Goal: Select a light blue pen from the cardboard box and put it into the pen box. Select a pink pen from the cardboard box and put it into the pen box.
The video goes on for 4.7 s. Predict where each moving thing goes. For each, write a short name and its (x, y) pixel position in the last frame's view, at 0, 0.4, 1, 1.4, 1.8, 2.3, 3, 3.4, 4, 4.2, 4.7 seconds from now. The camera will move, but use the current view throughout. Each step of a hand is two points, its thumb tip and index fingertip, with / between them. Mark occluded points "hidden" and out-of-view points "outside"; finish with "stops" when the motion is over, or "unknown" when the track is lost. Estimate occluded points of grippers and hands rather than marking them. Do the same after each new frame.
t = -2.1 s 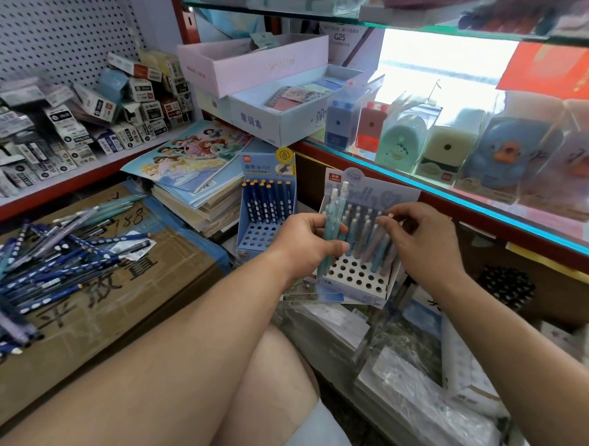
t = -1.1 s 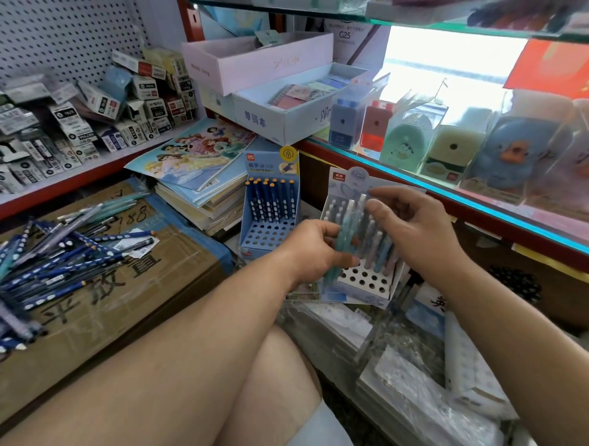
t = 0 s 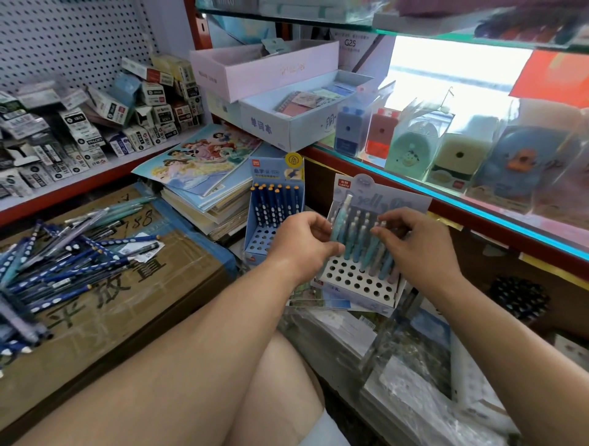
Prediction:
teal pen: (338, 227) (338, 227) (364, 215) (364, 238) (360, 242) (356, 249) hidden hidden hidden hidden hidden
pink pen: hidden hidden hidden hidden hidden hidden hidden (8, 315) (8, 315) (8, 315) outside
left hand: (345, 248)/(335, 235) (346, 249)/(336, 234) (359, 232)/(359, 223) (323, 263)/(312, 245) (329, 274)/(323, 254) (329, 276)/(320, 261) (307, 260)/(297, 240) (142, 281)/(101, 224) outside outside outside
right hand: (377, 229)/(377, 216) (366, 235)/(368, 228) (367, 198)/(365, 188) (366, 224)/(364, 207) (361, 229)/(360, 215) (354, 237)/(360, 230) (343, 240)/(346, 220) (186, 281)/(191, 200) (12, 329)/(23, 286) (6, 331)/(24, 309) outside/(1, 318)

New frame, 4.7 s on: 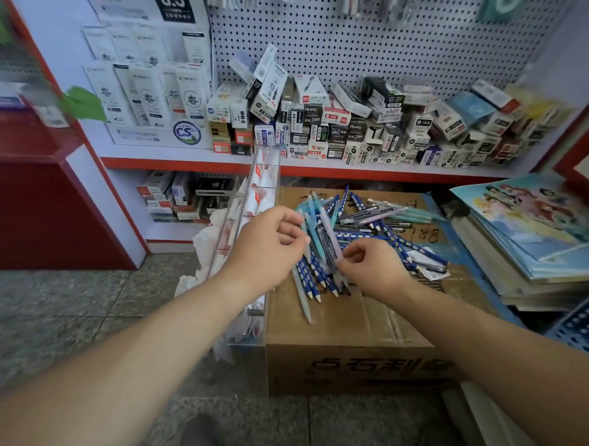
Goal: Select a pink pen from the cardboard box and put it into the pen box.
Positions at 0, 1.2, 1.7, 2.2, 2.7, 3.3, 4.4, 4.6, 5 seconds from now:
pink pen: (331, 237) (273, 219) (285, 214) (271, 220) (272, 221) (271, 214) (258, 218) (257, 218) (263, 215)
pale gray pen: (301, 292) (300, 274) (295, 215) (279, 218) (278, 218) (277, 211) (266, 216) (265, 215) (271, 214)
teal pen: (315, 236) (315, 236) (315, 236) (315, 236) (315, 232) (285, 207) (274, 214) (274, 214) (279, 212)
translucent gray pen: hidden (301, 233) (301, 233) (301, 233) (301, 233) hidden (302, 223) (293, 201) (284, 205)
left hand: (304, 238)/(307, 224) (277, 218)/(276, 219) (297, 220)/(290, 215) (285, 221)/(285, 217) (286, 221)/(286, 215) (287, 215)/(290, 211) (282, 220)/(279, 212) (280, 219)/(277, 211) (286, 216)/(287, 206)
right hand: (336, 259)/(343, 261) (307, 296)/(316, 292) (302, 249)/(303, 241) (317, 240)/(329, 237) (321, 247)/(326, 245) (292, 240)/(295, 234) (311, 240)/(314, 243) (303, 224)/(304, 222) (290, 233)/(290, 226)

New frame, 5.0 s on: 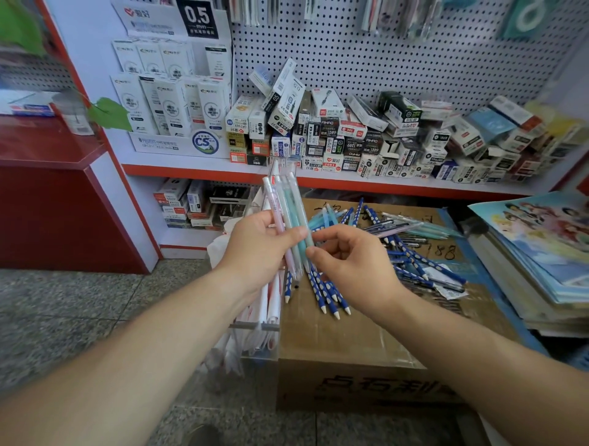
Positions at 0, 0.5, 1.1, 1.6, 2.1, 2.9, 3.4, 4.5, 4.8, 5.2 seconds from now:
pink pen: (280, 228) (281, 227) (283, 223) (282, 220) (367, 226) outside outside outside outside outside
pale gray pen: (289, 227) (290, 227) (291, 221) (291, 218) (376, 225) outside outside outside outside outside
teal pen: (296, 225) (298, 225) (299, 217) (298, 214) (393, 226) outside outside outside outside outside
translucent gray pen: (302, 219) (305, 222) (306, 217) (305, 215) (395, 226) outside outside outside outside outside
light blue pen: (332, 216) (332, 216) (335, 217) (333, 208) (453, 217) outside outside outside outside outside
left hand: (304, 230)/(304, 220) (309, 232)/(306, 222) (308, 226)/(304, 216) (308, 223)/(304, 213) (395, 236)/(395, 222) outside outside outside outside outside
right hand: (308, 247)/(308, 240) (323, 235)/(329, 242) (333, 223)/(344, 221) (339, 222)/(343, 217) (440, 244)/(446, 238) outside outside outside outside outside

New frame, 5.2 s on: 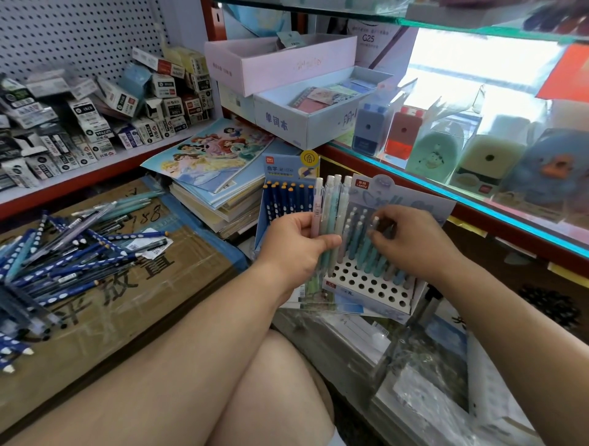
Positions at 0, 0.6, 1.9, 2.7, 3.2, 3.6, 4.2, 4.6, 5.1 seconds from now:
pink pen: (317, 227) (314, 229) (309, 235) (325, 236) (303, 234) (307, 234) (311, 235) (323, 237) (313, 230)
pale gray pen: (325, 226) (322, 228) (318, 235) (334, 236) (312, 234) (316, 233) (319, 235) (333, 236) (360, 237)
teal pen: (332, 224) (330, 227) (323, 235) (343, 233) (354, 234) (343, 243) (339, 254) (340, 252) (340, 250)
translucent gray pen: (341, 223) (338, 226) (355, 242) hidden hidden hidden hidden hidden hidden
left hand: (338, 238)/(342, 222) (335, 242)/(338, 226) (328, 248)/(328, 237) (343, 257)/(346, 244) (325, 244)/(319, 228) (330, 245)/(325, 230) (331, 250)/(329, 235) (342, 257)/(344, 246) (336, 241)/(328, 221)
right hand: (370, 231)/(367, 219) (369, 232)/(365, 224) (361, 220)/(359, 211) (354, 205)/(350, 195) (362, 208)/(363, 204) (347, 224)/(348, 219) (338, 230)/(342, 226) (348, 205)/(345, 197) (370, 209)/(374, 205)

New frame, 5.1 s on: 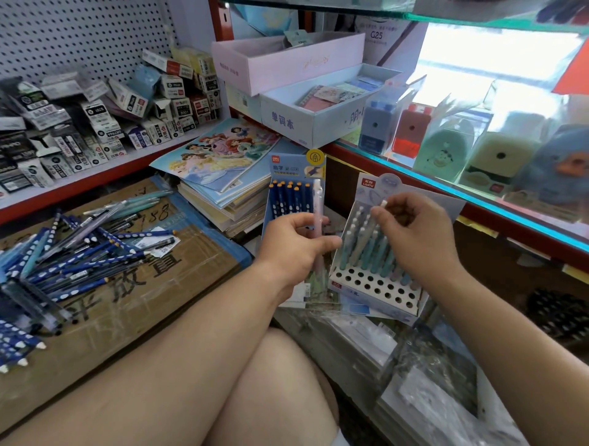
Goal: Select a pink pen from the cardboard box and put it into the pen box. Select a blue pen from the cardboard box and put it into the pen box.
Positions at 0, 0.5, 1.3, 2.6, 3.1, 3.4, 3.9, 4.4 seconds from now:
pink pen: (318, 230) (325, 223) (363, 224) (366, 258) (366, 257) hidden hidden hidden
pale gray pen: (366, 236) (359, 247) hidden (355, 253) (355, 253) hidden hidden hidden
left hand: (341, 241)/(333, 220) (337, 236)/(327, 223) (363, 246)/(359, 236) (346, 278)/(342, 255) (337, 278)/(336, 254) (259, 263)/(250, 229) outside outside
right hand: (377, 209)/(380, 204) (362, 226)/(367, 219) (369, 207)/(372, 199) (370, 246)/(374, 235) (365, 246)/(377, 230) (328, 247)/(333, 208) (84, 297)/(84, 231) (44, 322)/(49, 296)

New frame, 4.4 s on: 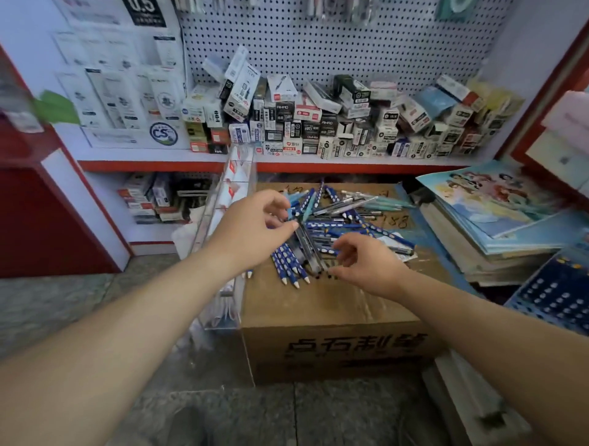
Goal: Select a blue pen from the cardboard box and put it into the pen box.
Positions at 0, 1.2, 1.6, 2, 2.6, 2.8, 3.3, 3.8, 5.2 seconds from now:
dark blue dotted pen: (296, 262) (283, 258) (290, 240) (263, 201) (245, 207) (246, 208) (263, 209) (246, 211) (243, 215)
dark blue dotted pen: hidden (275, 256) (275, 256) (275, 256) (278, 255) (277, 251) (270, 211) (251, 211) (248, 214)
dark blue dotted pen: hidden hidden hidden hidden hidden hidden hidden (280, 252) (272, 202)
left hand: (296, 220)/(291, 207) (263, 220)/(266, 216) (264, 220)/(265, 215) (271, 204)/(273, 205) (251, 202)/(254, 205) (251, 202)/(254, 205) (270, 205)/(274, 202) (253, 209)/(256, 205) (247, 206)/(250, 202)
right hand: (327, 268)/(332, 250) (287, 278)/(299, 272) (306, 253)/(313, 262) (268, 242)/(276, 240) (286, 284)/(295, 275) (294, 273)/(299, 276) (281, 246)/(283, 246) (287, 249)/(290, 252) (290, 226)/(292, 225)

